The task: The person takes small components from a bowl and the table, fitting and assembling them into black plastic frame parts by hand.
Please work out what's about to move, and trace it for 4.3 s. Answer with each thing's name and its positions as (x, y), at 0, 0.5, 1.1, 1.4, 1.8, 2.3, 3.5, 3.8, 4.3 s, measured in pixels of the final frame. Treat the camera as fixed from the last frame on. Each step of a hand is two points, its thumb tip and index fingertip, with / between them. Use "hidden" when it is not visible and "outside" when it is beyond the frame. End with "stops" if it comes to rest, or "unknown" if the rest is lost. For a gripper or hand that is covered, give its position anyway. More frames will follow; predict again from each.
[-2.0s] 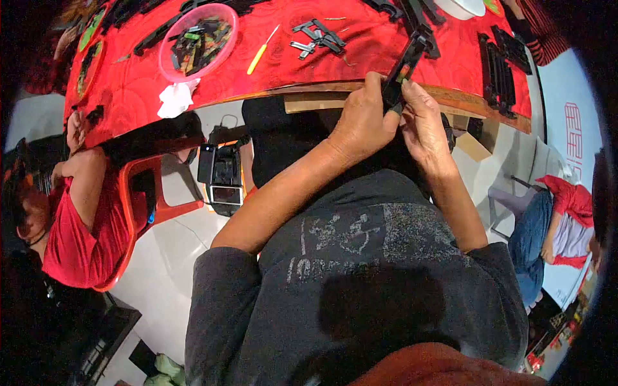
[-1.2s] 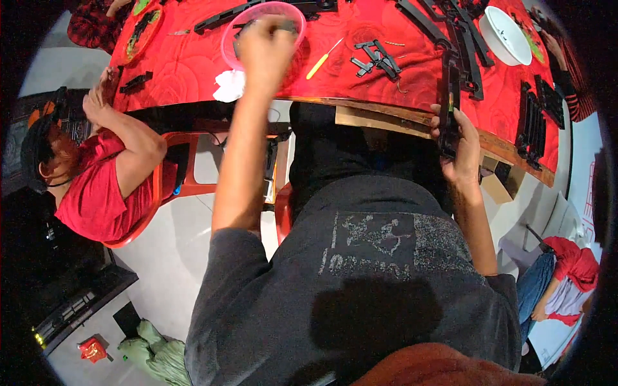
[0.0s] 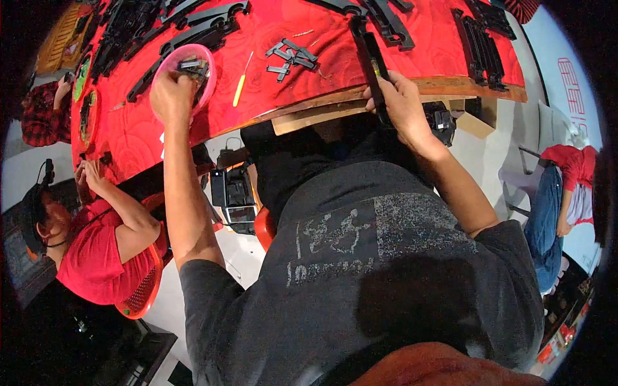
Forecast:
long black plastic frame part: (373, 71) (375, 69) (365, 62) (370, 62) (376, 64) (386, 68) (407, 79) stops
left hand: (183, 74)/(175, 77) (347, 89)/(360, 63) (365, 94)/(364, 73) (372, 98)/(373, 83) (370, 98)/(378, 85) (349, 53)/(360, 42) (388, 53)/(384, 59) (384, 54)/(379, 60) (388, 57)/(378, 58)
right hand: (377, 77)/(370, 86) (376, 80)/(370, 85) (377, 86)/(372, 68) (378, 84)/(373, 64) (385, 90)/(378, 67) (393, 84)/(380, 72) (409, 87)/(399, 71) (409, 87)/(403, 68) (406, 89)/(406, 67)

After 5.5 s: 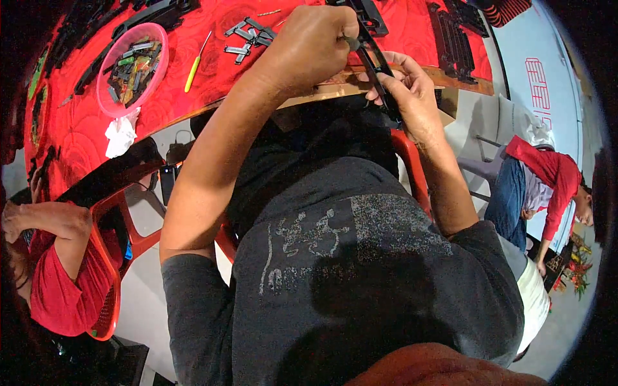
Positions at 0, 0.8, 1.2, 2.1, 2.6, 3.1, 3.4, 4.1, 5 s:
long black plastic frame part: (374, 62) (369, 60) (369, 62) (369, 69) (372, 71) (375, 74) (375, 75) (378, 71) (367, 70)
small dark gray insert: (355, 44) (356, 52) (356, 58) hidden hidden hidden hidden hidden hidden
left hand: (343, 40)/(345, 38) (343, 54)/(353, 44) (344, 60)/(358, 49) (353, 45)/(342, 47) (354, 44)/(338, 46) (355, 44)/(343, 44) (356, 47)/(343, 46) (360, 44)/(356, 42) (353, 42)/(355, 41)
right hand: (380, 74)/(378, 57) (376, 72)/(372, 59) (378, 65)/(371, 58) (374, 78)/(367, 61) (377, 81)/(367, 62) (375, 79)/(368, 64) (375, 79)/(368, 63) (377, 76)/(370, 65) (371, 78)/(363, 64)

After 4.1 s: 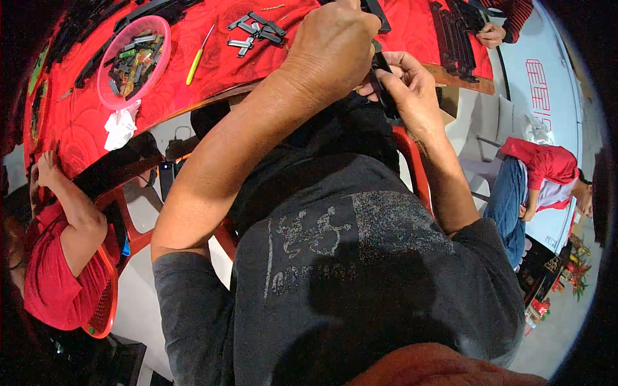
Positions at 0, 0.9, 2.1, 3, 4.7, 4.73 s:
long black plastic frame part: (380, 66) (368, 65) (372, 69) (368, 64) (358, 58) (358, 58)
left hand: (362, 38)/(358, 36) (355, 36)/(357, 35) (356, 40)/(353, 34) (349, 34)/(348, 34) (352, 51)/(349, 45) (352, 52)/(349, 45)
right hand: (379, 71)/(371, 60) (372, 73)/(365, 60) (370, 72)/(363, 65) (373, 71)/(366, 64) (366, 72)/(359, 70) (366, 72)/(359, 70)

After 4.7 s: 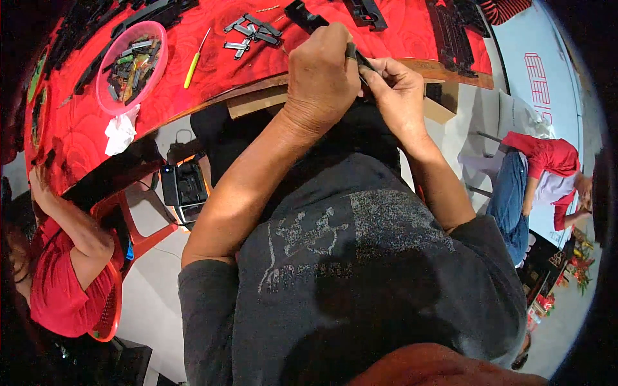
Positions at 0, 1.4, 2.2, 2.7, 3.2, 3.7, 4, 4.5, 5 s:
long black plastic frame part: (355, 56) (358, 56) (355, 47) (354, 39) (356, 33) (361, 30) (356, 30) (354, 27) (349, 27)
left hand: (348, 50)/(345, 43) (347, 51)/(342, 28) (344, 45)/(334, 12) (347, 50)/(333, 17) (358, 45)/(335, 13) (390, 74)/(360, 33) (394, 69)/(364, 30) (397, 62)/(350, 35) (392, 65)/(348, 30)
right hand: (364, 70)/(357, 68) (365, 73)/(359, 66) (368, 68)/(361, 65) (371, 62)/(367, 57) (375, 58)/(374, 48) (376, 54)/(377, 45) (372, 52)/(372, 43) (369, 56)/(370, 40) (365, 54)/(364, 42)

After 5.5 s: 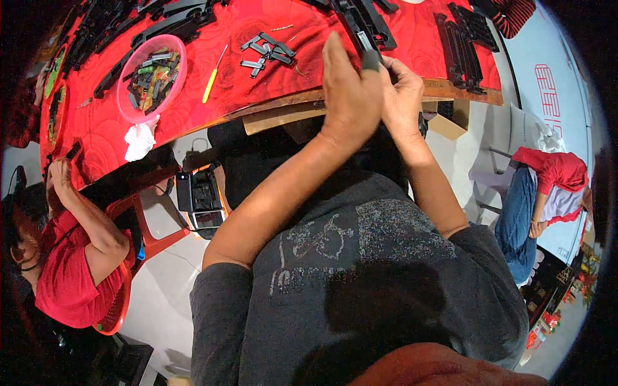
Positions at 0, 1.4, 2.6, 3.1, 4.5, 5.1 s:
long black plastic frame part: (367, 48) (348, 43) (375, 72) (374, 73) (368, 76) (368, 70)
small dark gray insert: (364, 41) (346, 30) (373, 78) (372, 79) (366, 87) hidden
left hand: (371, 60)/(337, 35) (345, 55)/(333, 44) (365, 121)/(369, 81) (362, 125)/(365, 85) (353, 111)/(348, 89) (357, 97)/(345, 87)
right hand: (375, 63)/(373, 58) (368, 74)/(358, 66) (395, 57)/(373, 59) (394, 58)/(370, 54) (384, 61)/(362, 64) (381, 61)/(358, 63)

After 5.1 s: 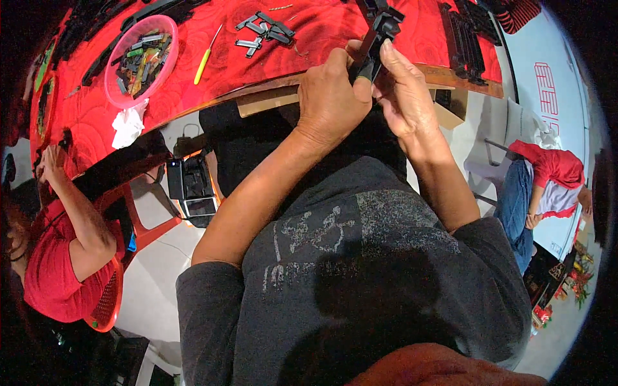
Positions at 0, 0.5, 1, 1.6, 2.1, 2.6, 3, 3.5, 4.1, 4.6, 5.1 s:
long black plastic frame part: (372, 52) (370, 50) (372, 50) (368, 46) (371, 46) (372, 52) (369, 57) (366, 56) (368, 42) (366, 37) (368, 34)
left hand: (360, 79)/(347, 68) (362, 73)/(352, 72) (365, 70)/(359, 73) (364, 67)/(358, 66) (363, 73)/(358, 61) (357, 78)/(357, 64) (352, 88)/(353, 74) (350, 87)/(351, 73) (355, 74)/(354, 58) (354, 75)/(349, 53) (360, 67)/(356, 46)
right hand: (387, 43)/(363, 44) (381, 41)/(359, 44) (384, 42)/(362, 45) (377, 49)/(361, 52) (379, 47)/(366, 56) (382, 49)/(366, 54) (380, 47)/(363, 54) (377, 48)/(361, 54) (382, 27)/(354, 36) stops

